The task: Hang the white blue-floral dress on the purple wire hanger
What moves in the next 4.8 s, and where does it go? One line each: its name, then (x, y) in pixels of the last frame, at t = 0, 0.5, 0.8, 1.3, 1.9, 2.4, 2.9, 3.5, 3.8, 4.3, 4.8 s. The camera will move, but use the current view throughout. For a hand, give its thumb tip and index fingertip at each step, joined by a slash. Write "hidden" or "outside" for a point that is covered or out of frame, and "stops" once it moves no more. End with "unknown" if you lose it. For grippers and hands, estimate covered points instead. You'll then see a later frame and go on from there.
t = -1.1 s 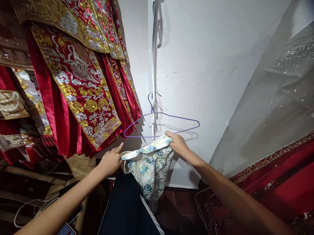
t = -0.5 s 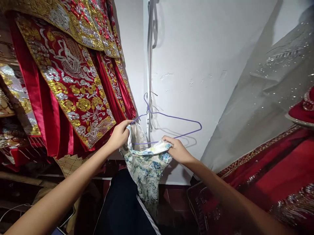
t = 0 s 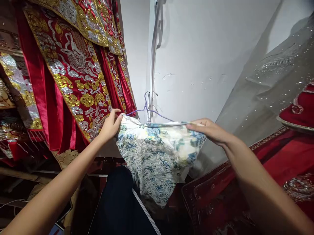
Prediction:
white blue-floral dress: (158, 155) (155, 157) (159, 151) (131, 190) (150, 148) (143, 153) (142, 153) (140, 154) (139, 154) (150, 148) (150, 150)
purple wire hanger: (149, 114) (148, 114) (147, 108) (121, 143) (160, 109) (150, 115) (150, 115) (150, 115) (150, 115) (149, 115) (151, 112)
left hand: (123, 117)/(124, 115) (124, 118)/(123, 120) (128, 114)/(131, 114) (134, 119)/(141, 131) (117, 141)/(130, 141) (133, 162)/(128, 156) (135, 167)/(131, 159) (137, 168)/(134, 162) (133, 168)/(127, 161) (149, 176)/(150, 181) (144, 149)/(145, 141)
right hand: (185, 127)/(181, 129) (196, 128)/(177, 131) (202, 113)/(182, 113) (148, 156)/(148, 131) (178, 129)/(183, 115) (156, 157)/(158, 150) (151, 165)/(148, 170) (150, 167)/(148, 163) (152, 168)/(154, 178) (153, 154)/(151, 162) (150, 127)/(149, 134)

